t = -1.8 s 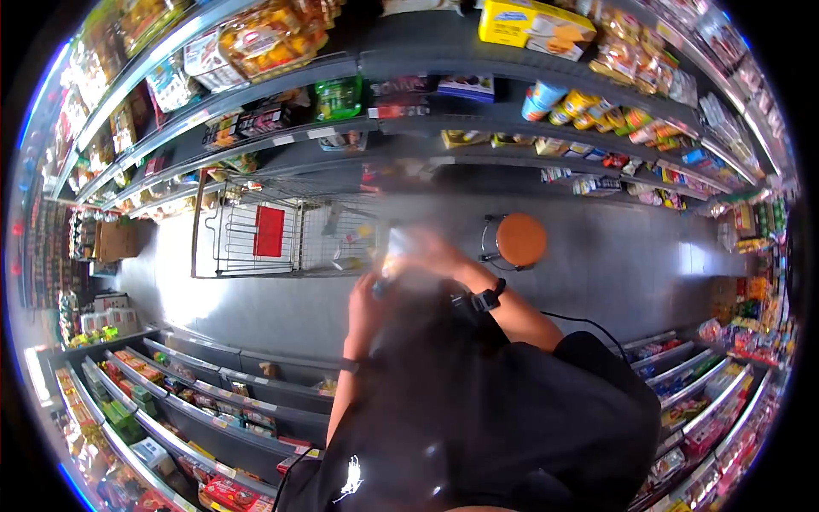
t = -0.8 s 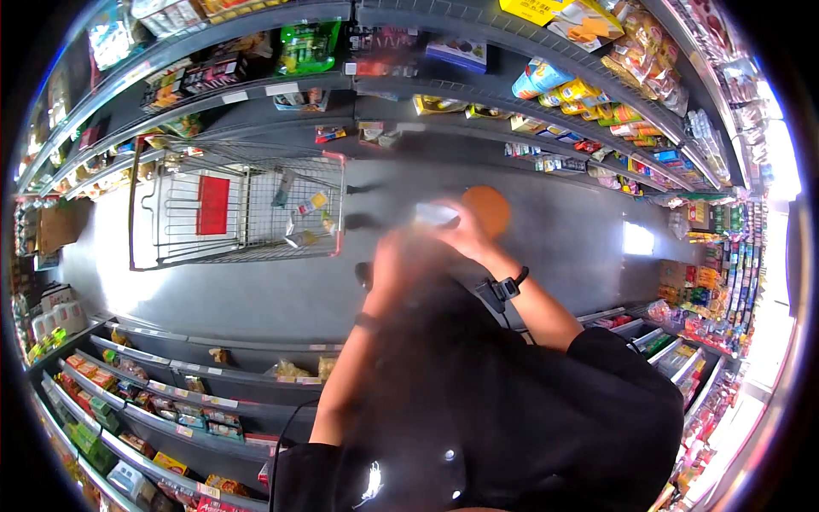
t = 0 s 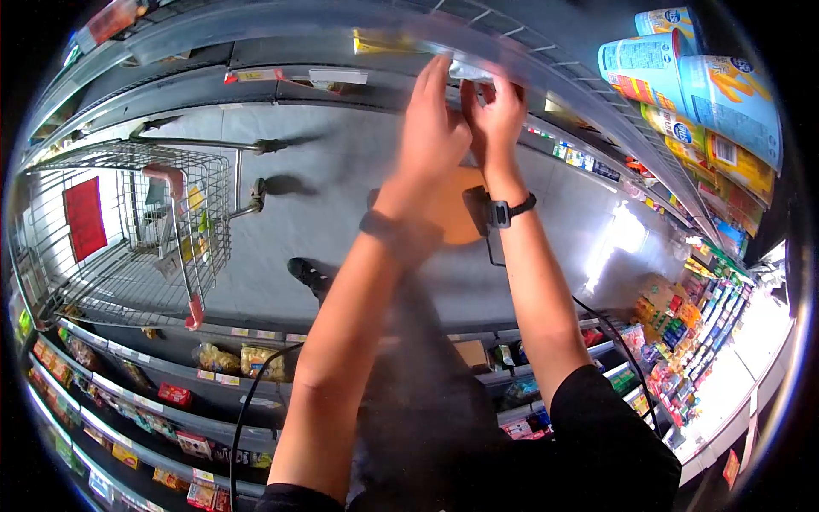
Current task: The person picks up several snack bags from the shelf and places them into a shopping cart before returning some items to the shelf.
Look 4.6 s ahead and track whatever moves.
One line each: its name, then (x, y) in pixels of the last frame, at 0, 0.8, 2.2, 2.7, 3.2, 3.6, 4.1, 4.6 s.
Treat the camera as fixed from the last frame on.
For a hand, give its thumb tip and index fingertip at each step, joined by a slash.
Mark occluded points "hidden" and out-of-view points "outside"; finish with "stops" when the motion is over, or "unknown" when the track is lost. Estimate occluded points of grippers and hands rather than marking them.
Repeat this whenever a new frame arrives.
wire shopping cart with red trim: (134, 230) (134, 230) (134, 230) (181, 230) (187, 229) (189, 230) (178, 213) (147, 243)
round orange rolling stool: (448, 205) (448, 205) (448, 205) (426, 222) (403, 240) (372, 260) (360, 244) (346, 239)
left hand: (455, 111)/(445, 59) (397, 99)/(382, 58) (317, 398)/(301, 389) (295, 345)/(285, 339) (296, 338)/(284, 330) (280, 320)/(270, 317) (259, 286)/(248, 285) (253, 301)/(251, 304)
right hand: (464, 82)/(474, 68) (418, 48)/(432, 44) (369, 322)/(379, 314) (405, 168)/(410, 170) (403, 167)/(408, 170) (395, 171)/(400, 173) (401, 183)/(406, 184) (426, 207)/(429, 208)

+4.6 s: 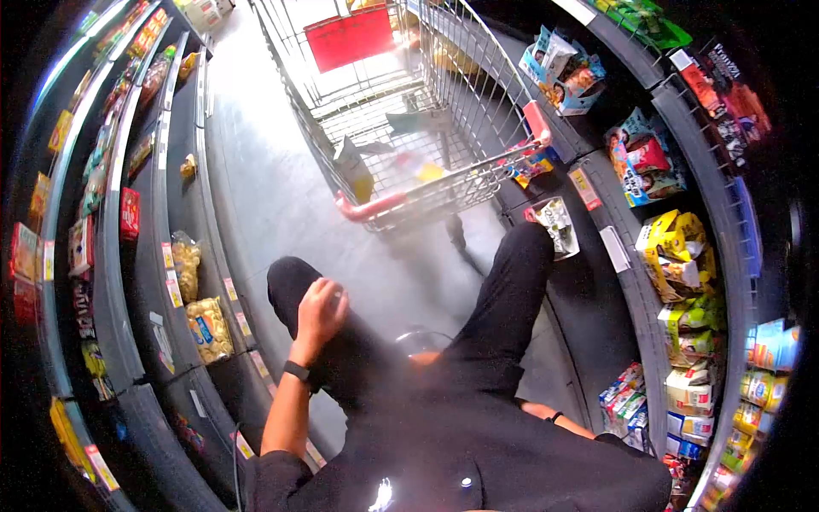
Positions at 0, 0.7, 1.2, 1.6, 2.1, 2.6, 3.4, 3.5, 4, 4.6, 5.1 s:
green and white snack bag: (399, 179) hidden hidden hidden hidden hidden hidden hidden (540, 55) (667, 368) (701, 334)
left hand: (345, 294)/(339, 293) (345, 263)/(343, 253) (365, 179)/(376, 172) (366, 196)/(381, 196) (370, 193)/(375, 193) (358, 213)/(354, 209) (402, 198)/(393, 204) (404, 186)/(398, 198) (433, 101)/(428, 91) (671, 379)/(704, 353) (674, 364)/(692, 342)
right hand: (519, 400)/(515, 403) (557, 235)/(554, 236) (387, 181)/(391, 189) (400, 191)/(404, 189) (381, 187)/(391, 192) (408, 198)/(410, 208) (421, 138)/(411, 133) (411, 127)/(403, 123) (520, 119)/(529, 91) (653, 358)/(677, 360) (682, 335)/(686, 345)

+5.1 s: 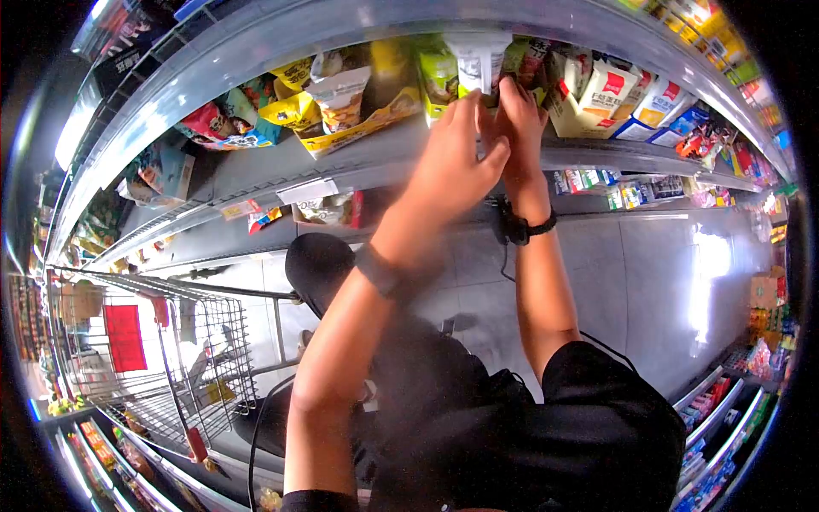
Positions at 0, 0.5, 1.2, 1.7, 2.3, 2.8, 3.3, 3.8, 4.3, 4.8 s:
wire shopping cart with red trim: (160, 358) (160, 358) (187, 384) (215, 418) (229, 421) (223, 410) (198, 386) (189, 392) stops
yellow and white snack bag: (211, 394) (211, 394) (211, 394) (211, 394) (211, 394) (211, 394) (248, 386) (99, 445) (324, 236) (398, 75)
left hand: (499, 144)/(477, 94) (278, 320)/(252, 292) (191, 440)/(201, 451) (230, 489)/(241, 497) (263, 494)/(271, 504) (267, 489)/(270, 496) (244, 477)/(245, 478) (220, 488)/(176, 501) (417, 368)/(326, 351) (428, 172)/(379, 100)
right hand: (474, 97)/(501, 89) (372, 210)/(372, 168) (174, 394)/(172, 375) (227, 457)/(228, 449) (250, 456)/(255, 447) (224, 451)/(214, 448) (223, 436)/(216, 432) outside (385, 359)/(369, 344) (394, 97)/(396, 59)

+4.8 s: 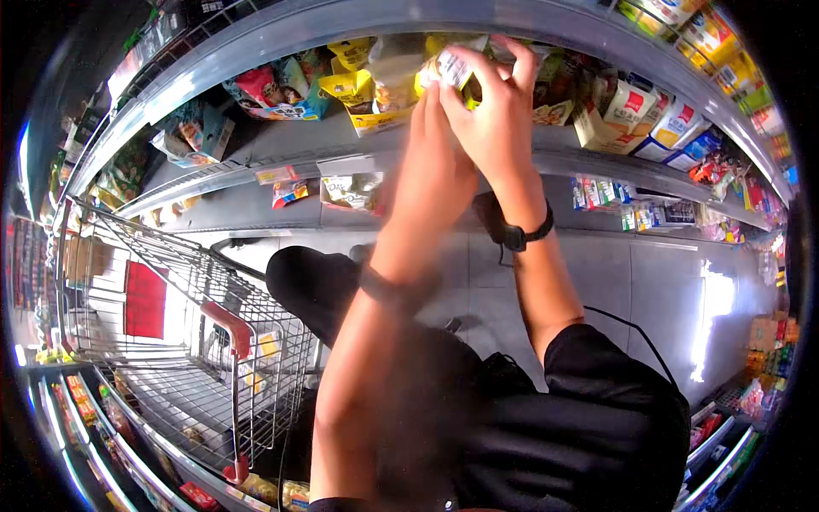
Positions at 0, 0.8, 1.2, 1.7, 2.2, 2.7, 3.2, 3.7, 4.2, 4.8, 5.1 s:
light blue and white snack bag: (229, 320) (229, 320) (229, 320) (229, 320) (215, 309) (202, 298) (41, 316) (351, 226) (503, 118) hidden hidden
left hand: (469, 154)/(436, 84) (377, 241)/(351, 192) (207, 427)/(187, 410) (154, 345)/(154, 343) (199, 336)/(200, 335) (196, 324)/(194, 319) (71, 322)/(53, 316) (380, 326)/(302, 281) (491, 190)/(469, 106) (425, 90)/(394, 38) (408, 72)/(375, 42)
right hand: (449, 84)/(457, 53) (381, 145)/(368, 114) (154, 342)/(149, 343) (127, 368)/(124, 361) (216, 307)/(217, 299) (212, 295)/(210, 289) (82, 328)/(75, 298) (330, 277)/(347, 208) (461, 130)/(487, 96) (399, 57)/(417, 29) (396, 45)/(401, 17)

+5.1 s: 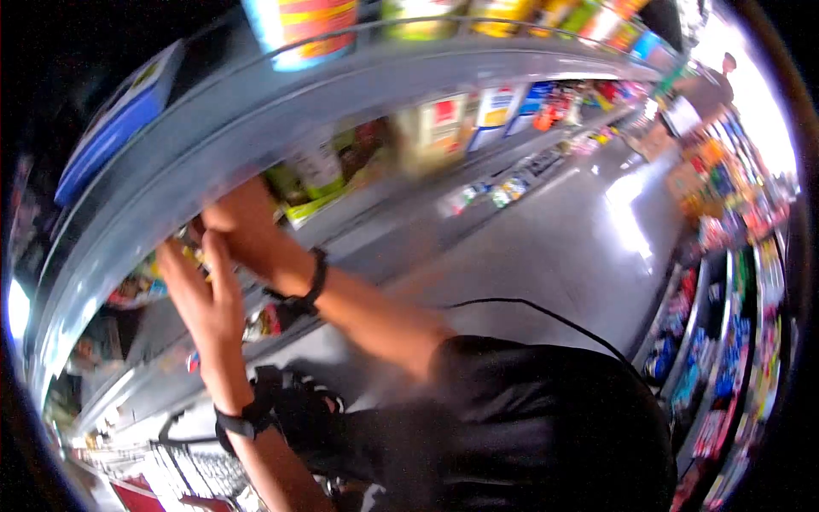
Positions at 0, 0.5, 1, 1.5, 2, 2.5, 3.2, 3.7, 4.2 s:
wire shopping cart with red trim: (173, 476) outside outside outside outside outside outside outside outside
white and orange cake packet: (253, 500) (253, 500) (253, 500) (253, 500) (253, 500) (253, 500) outside hidden (497, 151)
left hand: (210, 235)/(171, 216) (210, 242)/(173, 222) (204, 433)/(167, 412) outside outside outside outside outside (440, 372)/(424, 332)
right hand: (188, 210)/(181, 172) (195, 195)/(190, 161) (200, 348)/(173, 306) outside outside outside outside unknown

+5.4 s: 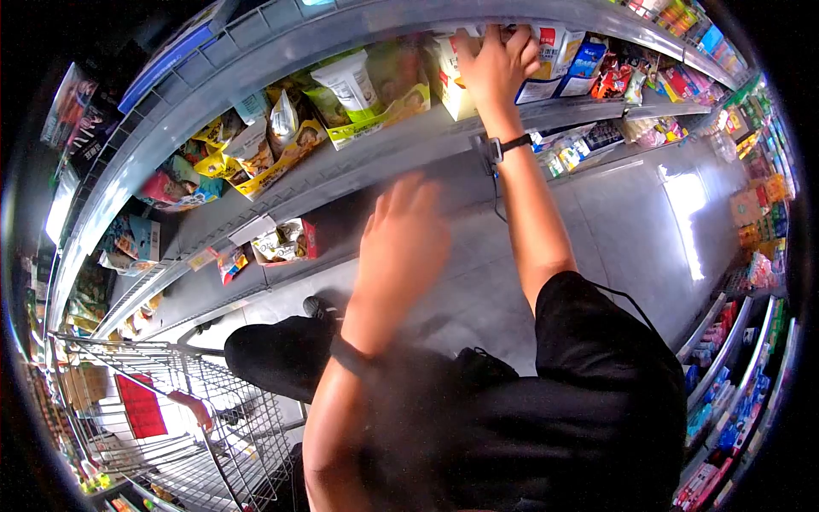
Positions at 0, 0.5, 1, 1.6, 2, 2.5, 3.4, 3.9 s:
wire shopping cart with red trim: (179, 416) (179, 416) (187, 447) (191, 463) (182, 467) (182, 447) (165, 407) (165, 407)
white and orange cake packet: (229, 448) (229, 448) (229, 448) (249, 433) (201, 450) (132, 497) (454, 78) hidden
left hand: (437, 223)/(430, 186) (292, 361)/(276, 335) (216, 451)/(234, 470) (238, 469)/(249, 481) (235, 465)/(244, 481) (216, 458)/(223, 466) (461, 225)/(443, 167) (425, 243)/(412, 192)
right hand: (456, 35)/(484, 21) (368, 212)/(362, 179) (137, 459)/(132, 461) (241, 426)/(244, 439) (199, 427)/(192, 431) (149, 460)/(116, 445) (451, 126)/(475, 104) (452, 34)/(461, 18)

